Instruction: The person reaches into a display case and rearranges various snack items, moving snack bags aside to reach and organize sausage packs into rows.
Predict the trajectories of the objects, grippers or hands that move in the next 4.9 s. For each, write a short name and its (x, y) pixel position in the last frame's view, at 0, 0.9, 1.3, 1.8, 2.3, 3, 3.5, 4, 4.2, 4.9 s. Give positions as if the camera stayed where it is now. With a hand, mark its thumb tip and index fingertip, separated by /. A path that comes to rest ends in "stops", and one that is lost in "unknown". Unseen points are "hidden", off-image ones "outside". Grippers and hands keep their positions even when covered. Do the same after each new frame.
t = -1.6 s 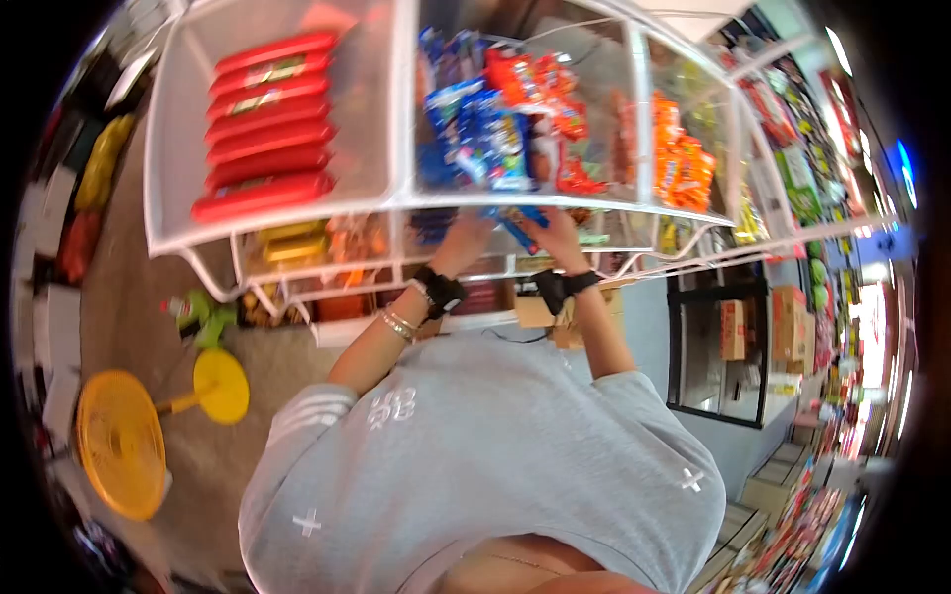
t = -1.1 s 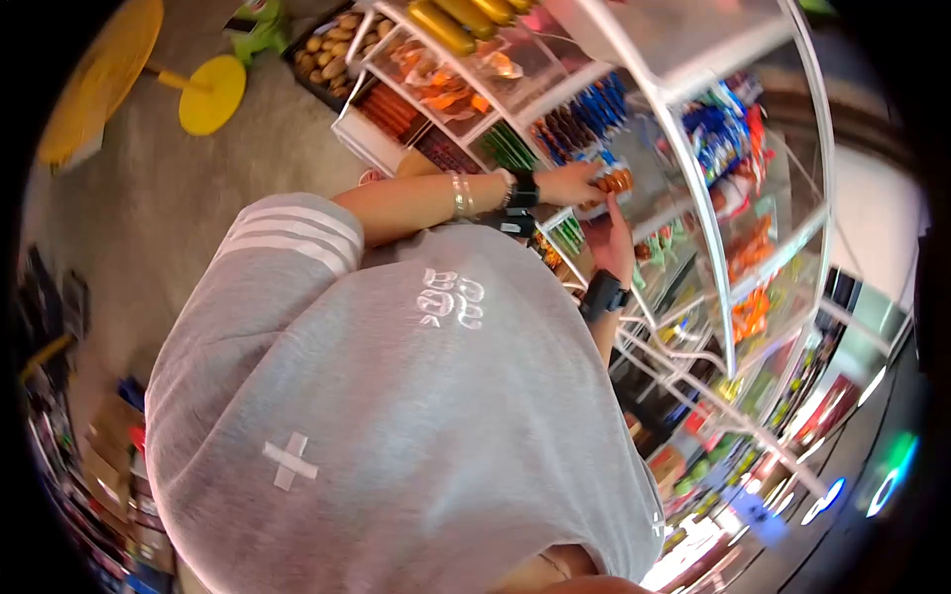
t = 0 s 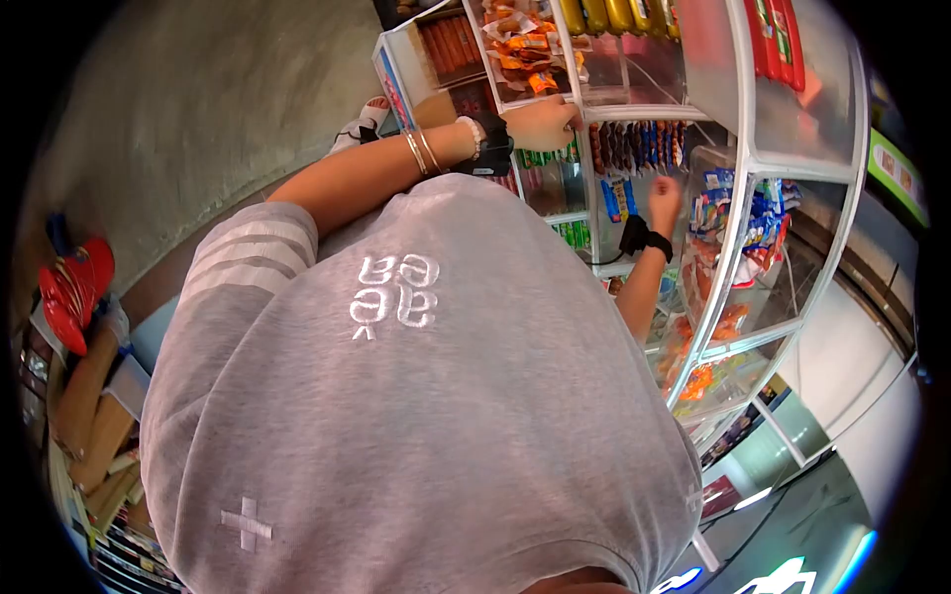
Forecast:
small blue sausage packets: (617, 198) (607, 198) (609, 214) (605, 221) (643, 183) (687, 137) hidden hidden hidden hidden
left hand: (568, 131)/(578, 121) (587, 162)/(592, 163) (579, 142)/(584, 144) (576, 158)/(580, 162) (558, 140)/(559, 144) (545, 125)/(549, 128) outside (825, 132)/(819, 138) (889, 322)/(882, 346) (798, 243)/(791, 226)
right hand: (649, 175)/(659, 173) (603, 182)/(611, 187) (606, 199)/(605, 200) (600, 209)/(601, 206) (680, 186)/(693, 183) (686, 132)/(694, 128) (597, 199)/(596, 195) (706, 349)/(718, 349) (763, 489)/(764, 488) (761, 273)/(773, 262)

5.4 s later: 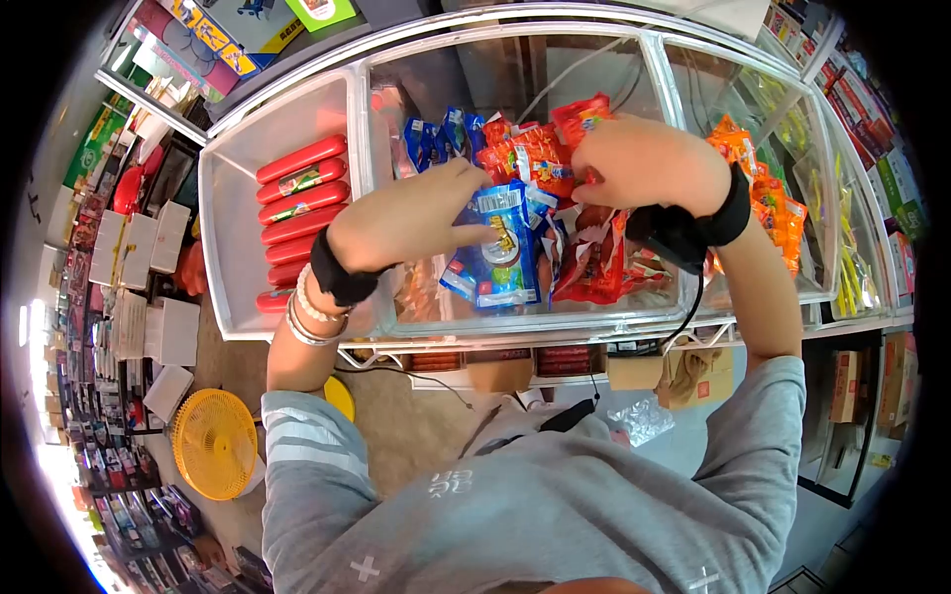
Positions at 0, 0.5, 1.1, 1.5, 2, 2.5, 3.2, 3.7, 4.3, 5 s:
bunch of red snack bags: (544, 151) (543, 149) (531, 78) (598, 68) (590, 144) stops
blue sausage pack: (502, 242) (504, 243) (500, 240) (499, 239) (484, 234) (480, 230) (462, 136) (442, 135) (481, 138) (449, 121)
blue sausage pack: hidden hidden hidden hidden hidden (514, 237) (514, 237) (514, 237) (514, 237) (491, 258)
left hand: (484, 225)/(481, 173) (462, 216)/(457, 210) (464, 216)/(457, 210) (465, 218)/(452, 215) (477, 242)/(468, 230) (484, 223)/(475, 215) (458, 117)/(464, 104) (425, 92)/(439, 90) (474, 119)/(485, 96) (450, 113)/(439, 83)
right hand: (598, 191)/(605, 173) (561, 181)/(519, 127) (539, 100)/(543, 53) (601, 42)/(611, 8) (546, 244)/(519, 209) (575, 254)/(561, 239) (522, 129)/(524, 118) (541, 227)/(530, 217) (496, 123)/(506, 129) (535, 234)/(504, 209)

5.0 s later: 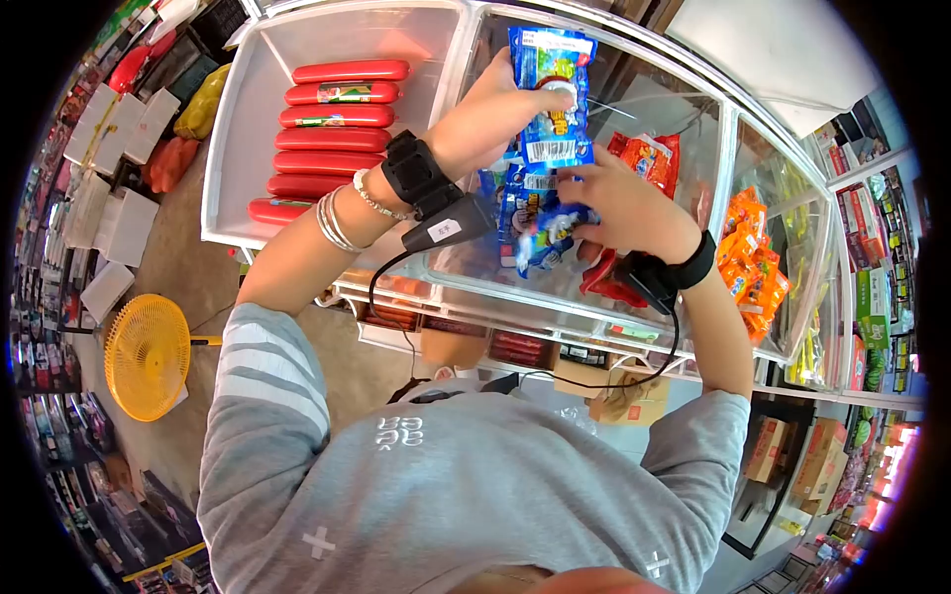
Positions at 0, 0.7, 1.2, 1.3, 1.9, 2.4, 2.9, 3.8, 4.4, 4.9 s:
blue sausage pack: (551, 98) (558, 116) (561, 131) (559, 113) (554, 94) (568, 124) (585, 157) (657, 93) (710, 121) (734, 133)
blue sausage pack: (550, 235) (604, 111) (582, 126) (572, 111) (572, 102) (581, 126) hidden hidden hidden hidden
blue sausage pack: hidden (560, 233) (560, 233) (560, 233) (572, 250) (662, 211) (592, 169) (669, 96) (719, 133) (744, 143)
left hand: (573, 94)/(562, 62) (572, 90)/(566, 67) (600, 106)/(564, 78) (588, 88)/(564, 66) (557, 56)/(579, 71) (611, 115)/(602, 98) (590, 84)/(626, 118) (571, 88)/(584, 100) (560, 262)/(559, 205) (600, 235)/(566, 219)
right hand: (582, 227)/(564, 194) (610, 113)/(600, 109) (596, 122)/(588, 162) (605, 109)/(591, 152) (566, 252)/(570, 231) (680, 187)/(686, 162) (613, 103)/(623, 82) (682, 87)/(650, 65) (748, 81)/(745, 69) (779, 96)/(775, 92)

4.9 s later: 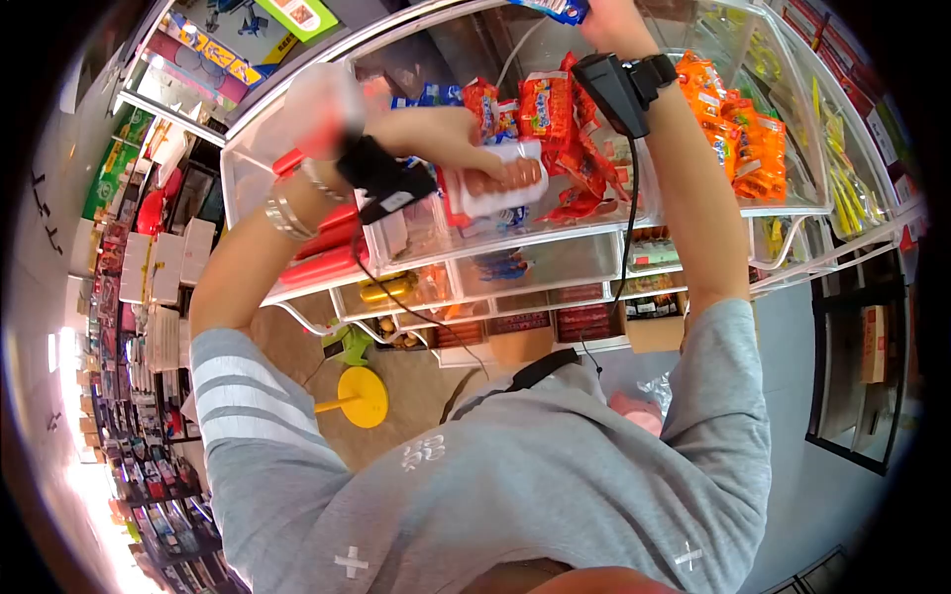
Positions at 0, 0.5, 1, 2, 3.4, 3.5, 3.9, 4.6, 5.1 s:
blue sausage pack: (553, 6) outside (540, 13) (553, 17) (449, 65) (436, 75) (347, 67) (370, 79) (376, 93)
blue sausage pack: (556, 6) outside (538, 14) (552, 18) (443, 63) (425, 74) (328, 72) hidden hidden
red sausage pack with clear back: (498, 178) (518, 129) (532, 158) (499, 112) stops
blue sausage pack: (466, 187) (466, 187) (466, 187) (466, 187) (466, 187) (466, 187) (464, 178) (409, 84) (397, 85)
left hand: (498, 167)/(474, 172) (477, 131)/(448, 115) (513, 154)/(528, 105) (483, 69)/(456, 72) (429, 38)/(463, 40) (411, 47)/(450, 48) (323, 54)/(353, 44) (371, 71)/(404, 58) (388, 108)/(381, 65)
right hand: outside outside outside outside (459, 15)/(457, 29) (445, 34)/(456, 36) (452, 134)/(447, 120) (372, 54)/(379, 46) (410, 54)/(381, 28)

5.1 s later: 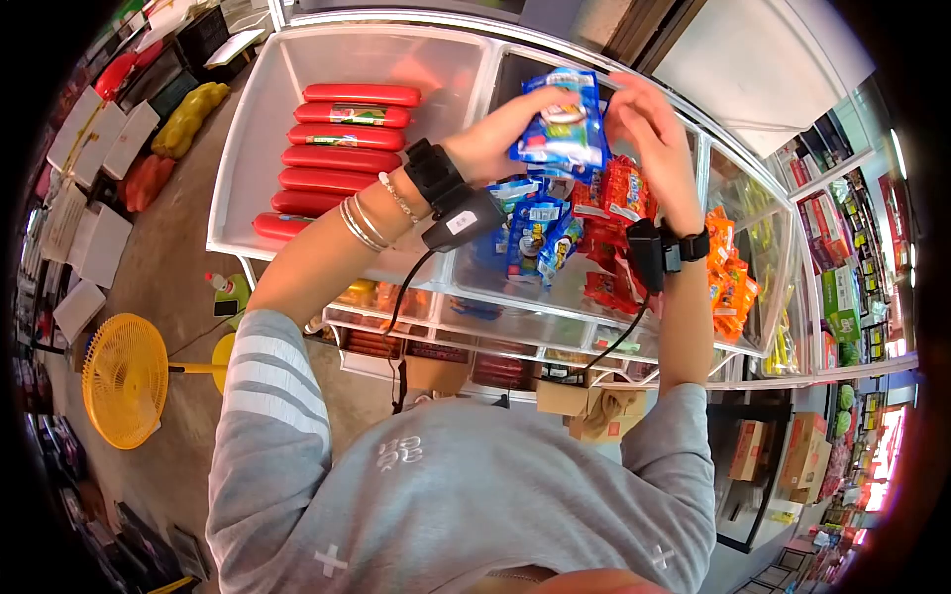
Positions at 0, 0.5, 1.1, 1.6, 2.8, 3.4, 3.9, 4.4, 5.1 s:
blue sausage pack: (562, 122) (558, 156) (714, 111) (731, 184) hidden (734, 160) (702, 187) (661, 220) (498, 237)
blue sausage pack: (566, 122) (553, 150) (708, 109) hidden hidden (719, 146) (682, 170) (636, 199) (498, 244)
blue sausage pack: (560, 248) (560, 248) (560, 248) (559, 248) (566, 170) (566, 168) (566, 168) hidden hidden
blue sausage pack: (532, 238) (532, 238) (532, 238) (532, 238) (532, 238) (532, 238) (531, 250) (542, 219) (560, 199)
blue sausage pack: hidden hidden (507, 218) (507, 218) (507, 218) (507, 218) (504, 256) hidden hidden
left hand: (565, 144)/(586, 104) (560, 160)/(583, 105) (574, 160)/(581, 161) (573, 263)/(529, 245) (545, 125)/(544, 133) (544, 90)/(549, 78) (538, 243)/(559, 254) (520, 190)/(573, 197) (525, 190)/(567, 188)
right hand: (614, 117)/(613, 76) (598, 158)/(571, 98) (650, 116)/(696, 91) (727, 124)/(742, 141) (722, 118)/(736, 143) (721, 112)/(730, 136) (731, 122)/(742, 126) (626, 241)/(620, 157) (497, 267)/(514, 209)

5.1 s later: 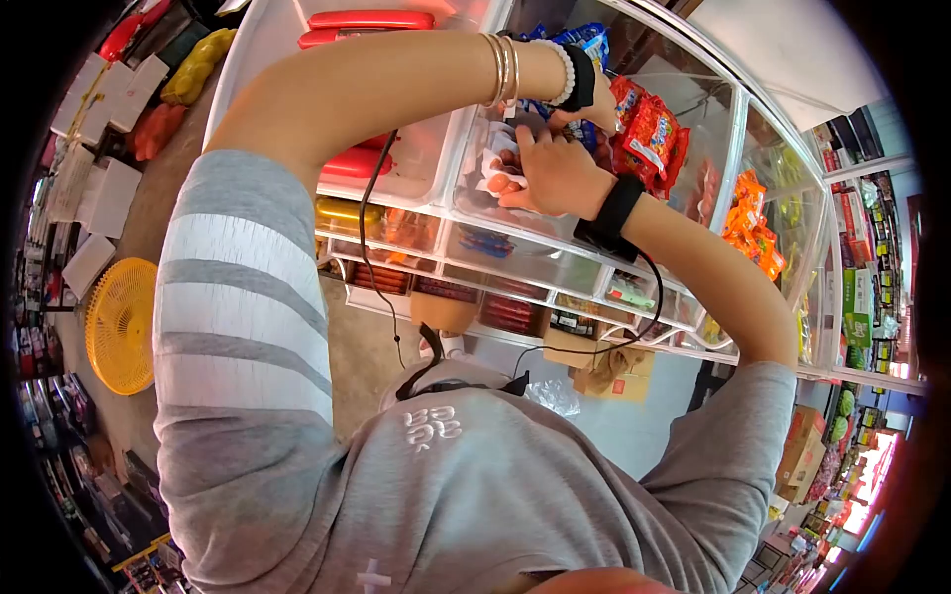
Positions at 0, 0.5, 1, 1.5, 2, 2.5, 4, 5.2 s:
blue sausage pack: (510, 163) (515, 179) (555, 203) stops
blue sausage pack: (510, 172) (515, 192) (526, 206) (526, 206) hidden hidden hidden hidden
blue sausage pack: (582, 134) (595, 146) (610, 161) (614, 198) stops
blue sausage pack: hidden hidden (554, 114) (577, 111) (613, 81) hidden (567, 149) (551, 150)
blue sausage pack: hidden hidden hidden (602, 96) (602, 96) (602, 96) (606, 117) (609, 149)
left hand: (544, 120)/(590, 122) (540, 122)/(593, 126) (596, 85)/(610, 84) (553, 160)/(530, 145) (554, 202)/(532, 171) (540, 205)/(537, 201) (554, 185)/(553, 152) (555, 210)/(545, 181)
right hand: (508, 197)/(531, 137) (549, 203)/(524, 139) (581, 140)/(604, 130) (593, 103)/(601, 90) (648, 60)/(634, 62) (557, 157)/(523, 144) (587, 115)/(573, 90) (624, 110)/(622, 102)

